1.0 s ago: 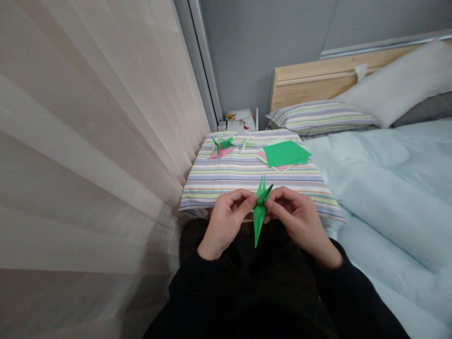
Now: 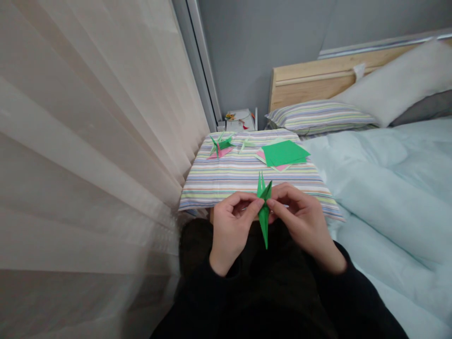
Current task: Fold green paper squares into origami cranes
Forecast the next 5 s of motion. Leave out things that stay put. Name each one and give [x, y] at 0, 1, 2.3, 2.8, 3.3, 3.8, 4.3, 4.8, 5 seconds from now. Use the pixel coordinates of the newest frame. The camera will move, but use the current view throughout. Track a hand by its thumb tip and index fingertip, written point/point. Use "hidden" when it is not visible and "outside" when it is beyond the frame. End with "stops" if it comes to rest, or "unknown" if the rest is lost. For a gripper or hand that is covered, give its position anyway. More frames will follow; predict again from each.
green origami crane: [264, 204] [259, 204] [262, 197] [263, 208] [266, 214] [262, 205] [262, 201] stops
left hand: [263, 199]/[261, 203] [262, 200]/[256, 196] [263, 200]/[260, 197] [263, 202]/[261, 199] [265, 202]/[260, 202] [263, 200]/[258, 192] [264, 198]/[261, 194] [258, 198]/[257, 193] [262, 200]/[261, 192]
right hand: [267, 202]/[268, 207] [262, 201]/[269, 194] [262, 203]/[266, 195] [264, 204]/[263, 201] [270, 201]/[262, 199] [264, 203]/[266, 202] [265, 201]/[265, 208] [266, 199]/[269, 197] [268, 199]/[267, 200]

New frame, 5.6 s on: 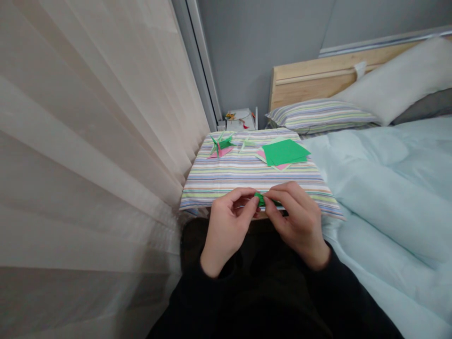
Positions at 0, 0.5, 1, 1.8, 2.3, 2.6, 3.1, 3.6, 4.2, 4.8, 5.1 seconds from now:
left hand: [264, 199]/[261, 195] [261, 196]/[257, 197] [261, 195]/[254, 194] [262, 200]/[258, 198] [263, 201]/[258, 199] [268, 210]/[263, 192] [266, 206]/[260, 203] [258, 196]/[255, 197] [264, 198]/[263, 203] [259, 200]/[256, 198] [257, 196]/[257, 196]
right hand: [267, 200]/[260, 201] [267, 207]/[256, 204] [264, 200]/[273, 183] [264, 201]/[267, 200] [263, 201]/[263, 203] [261, 208]/[264, 210] [258, 207]/[261, 209] [260, 200]/[261, 205] [261, 200]/[264, 208] [267, 196]/[267, 196] [267, 202]/[267, 200]

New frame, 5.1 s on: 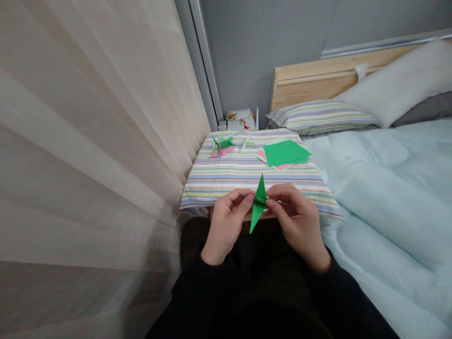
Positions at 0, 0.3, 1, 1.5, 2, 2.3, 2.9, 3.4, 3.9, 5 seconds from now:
green origami crane: [259, 202] [257, 200] [262, 196] [257, 197] [260, 193] [261, 188] [261, 188] [259, 191] [260, 221] [250, 225]
left hand: [258, 196]/[257, 196] [258, 191]/[256, 196] [266, 198]/[259, 193] [264, 199]/[259, 193] [258, 199]/[252, 186] [260, 197]/[256, 194] [261, 199]/[257, 196] [255, 194]/[252, 197] [271, 210]/[264, 212] [271, 209]/[265, 213]
right hand: [267, 201]/[267, 200] [267, 201]/[265, 196] [259, 197]/[261, 201] [259, 194]/[258, 198] [260, 191]/[261, 199] [262, 189]/[264, 197] [265, 193]/[267, 190] [262, 203]/[264, 205] [262, 207]/[265, 200] [267, 212]/[268, 210]

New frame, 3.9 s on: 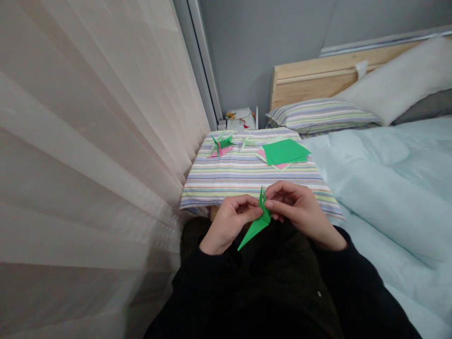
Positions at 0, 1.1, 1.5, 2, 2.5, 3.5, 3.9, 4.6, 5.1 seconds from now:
green origami crane: [260, 220] [250, 224] [252, 221] [252, 212] [256, 214] [258, 212] [255, 211] [236, 183] [228, 156]
left hand: [271, 210]/[264, 211] [271, 208]/[265, 213] [271, 208]/[266, 207] [263, 198]/[259, 203] [266, 196]/[263, 197] [266, 201]/[262, 202] [260, 201]/[258, 201] [240, 182]/[237, 177] [228, 156]/[227, 155]
right hand: [262, 206]/[265, 199] [267, 212]/[268, 209] [270, 206]/[272, 212] [268, 203]/[258, 200] [268, 202]/[260, 199] [266, 191]/[267, 196] [265, 197]/[262, 197] [270, 191]/[268, 192] [266, 188]/[265, 193]

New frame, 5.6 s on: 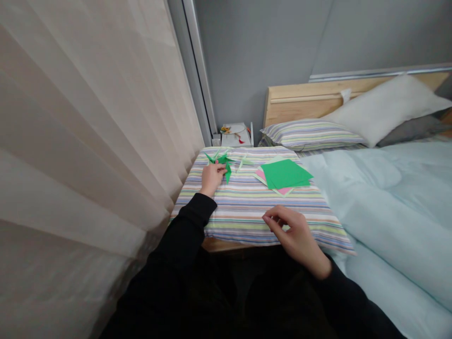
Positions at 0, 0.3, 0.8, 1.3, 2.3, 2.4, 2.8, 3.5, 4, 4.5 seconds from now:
green origami crane: [227, 169] [224, 165] [221, 159] [221, 159] [227, 163] [231, 162] [236, 158] [244, 154] stops
pale green origami crane: [244, 162] [244, 162] [244, 162] [244, 162] [231, 168] [234, 168] [243, 156] [247, 151] stops
bright green paper square: [285, 174] [285, 174] [285, 174] [285, 174] [285, 174] [285, 174] [285, 174] [285, 171] [272, 154] [248, 179]
left hand: [226, 170]/[228, 170] [219, 167]/[222, 161] [230, 178]/[237, 181] [231, 177]/[238, 172] [230, 166]/[230, 155] [234, 165]/[237, 159] [245, 150]/[243, 149] [240, 153]/[243, 150] [231, 177]/[229, 177] [240, 180]/[236, 170]
right hand: [264, 218]/[265, 225] [272, 190]/[272, 188] [264, 176]/[271, 170] [265, 175]/[270, 172] [267, 174]/[270, 172] [267, 175]/[269, 172] [267, 174]/[269, 172] [269, 174]/[273, 173] [279, 156]/[276, 160] unknown

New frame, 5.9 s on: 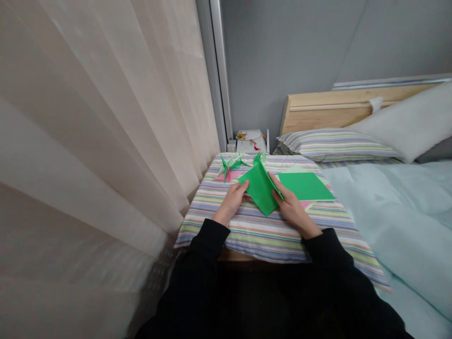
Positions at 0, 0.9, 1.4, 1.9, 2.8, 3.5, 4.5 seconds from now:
bright green paper square: [261, 186] [256, 190] [293, 171] [304, 188] stops
pale green paper square: hidden hidden [275, 189] [264, 185] [243, 178] [261, 186] [261, 186]
left hand: [251, 181]/[252, 189] [250, 179]/[251, 182] [270, 178]/[273, 182] unknown
right hand: [272, 192]/[266, 175] [259, 209]/[259, 181] [315, 188]/[309, 166] [324, 200]/[316, 188] [305, 192]/[305, 171] [272, 191]/[273, 172] [275, 196]/[275, 176]

